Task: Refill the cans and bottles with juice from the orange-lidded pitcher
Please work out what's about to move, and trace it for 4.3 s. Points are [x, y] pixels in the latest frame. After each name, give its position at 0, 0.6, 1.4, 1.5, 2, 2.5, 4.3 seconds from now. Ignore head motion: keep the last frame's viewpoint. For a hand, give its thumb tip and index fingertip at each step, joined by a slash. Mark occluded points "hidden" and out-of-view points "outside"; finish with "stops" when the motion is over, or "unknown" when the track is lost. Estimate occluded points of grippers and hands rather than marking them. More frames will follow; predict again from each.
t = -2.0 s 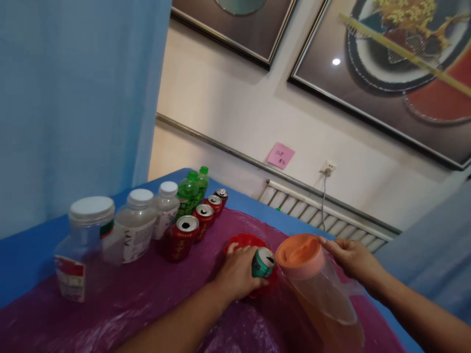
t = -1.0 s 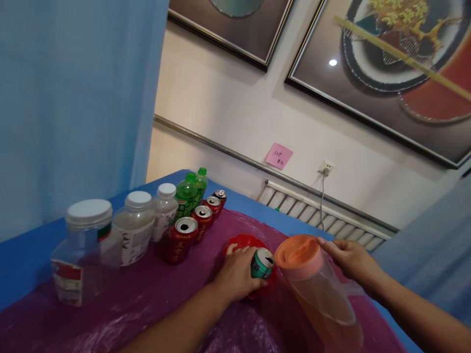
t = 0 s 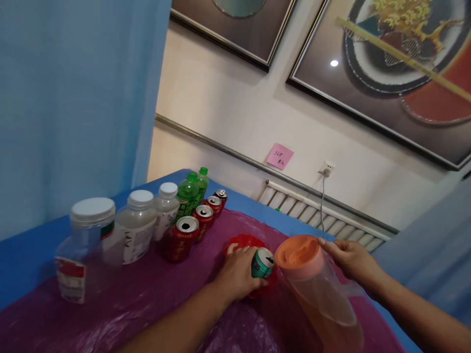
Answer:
clear pitcher with orange lid: [319, 294] [319, 294] [318, 294] [318, 294] [318, 295] [318, 295] [310, 260]
green soda can: [262, 265] [262, 265] [262, 265] [262, 264] [262, 265] [262, 265] [251, 254]
left hand: [268, 288]/[263, 260] [268, 288]/[263, 259] [268, 288]/[263, 260] [268, 288]/[263, 260] [268, 288]/[262, 260] [267, 288]/[264, 260] [256, 263]/[255, 239]
right hand: [316, 240]/[341, 258] [316, 241]/[342, 259] [314, 241]/[339, 259] [315, 240]/[340, 258] [315, 242]/[339, 259] [314, 242]/[339, 259] [350, 249]/[345, 267]

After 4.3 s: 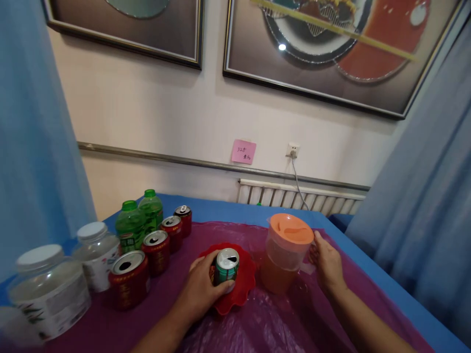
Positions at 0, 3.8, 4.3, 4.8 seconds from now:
green soda can: [226, 270] [321, 237] stops
red can with gold lettering: [130, 280] [130, 280] [155, 279] [183, 277]
left hand: [227, 281]/[225, 254] [158, 289]/[151, 263] unknown
right hand: [316, 233]/[317, 252] outside outside [252, 325]/[243, 308]

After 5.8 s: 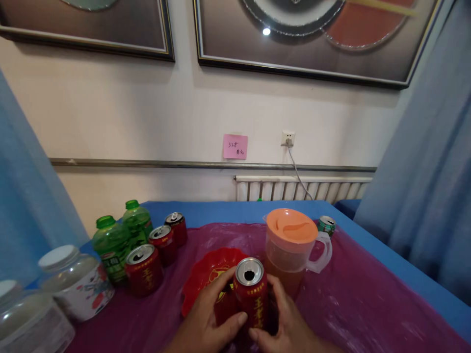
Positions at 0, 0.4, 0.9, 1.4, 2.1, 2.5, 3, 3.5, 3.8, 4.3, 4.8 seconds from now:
clear pitcher with orange lid: [288, 253] [288, 253] [288, 253] [288, 253] [288, 253] [288, 253] [289, 253] [289, 260] [289, 265] [286, 263] [288, 268]
red can with gold lettering: [250, 296] [243, 305] [248, 306] [249, 307] [236, 290] [220, 269] [225, 275] [222, 275] [225, 276] [227, 280] [230, 282]
left hand: [240, 316]/[238, 268] [246, 336]/[244, 272] [247, 336]/[243, 272] [246, 343]/[247, 277] [243, 317]/[237, 267] [228, 279]/[218, 253] [231, 287]/[223, 257] [228, 288]/[220, 258] [231, 291]/[221, 258] [236, 300]/[227, 271] [238, 304]/[228, 273]
right hand: [251, 336]/[254, 280] outside/[246, 285] [248, 349]/[250, 289] outside/[241, 288] [250, 338]/[249, 286] [304, 294]/[303, 270] [319, 234]/[316, 248] unknown

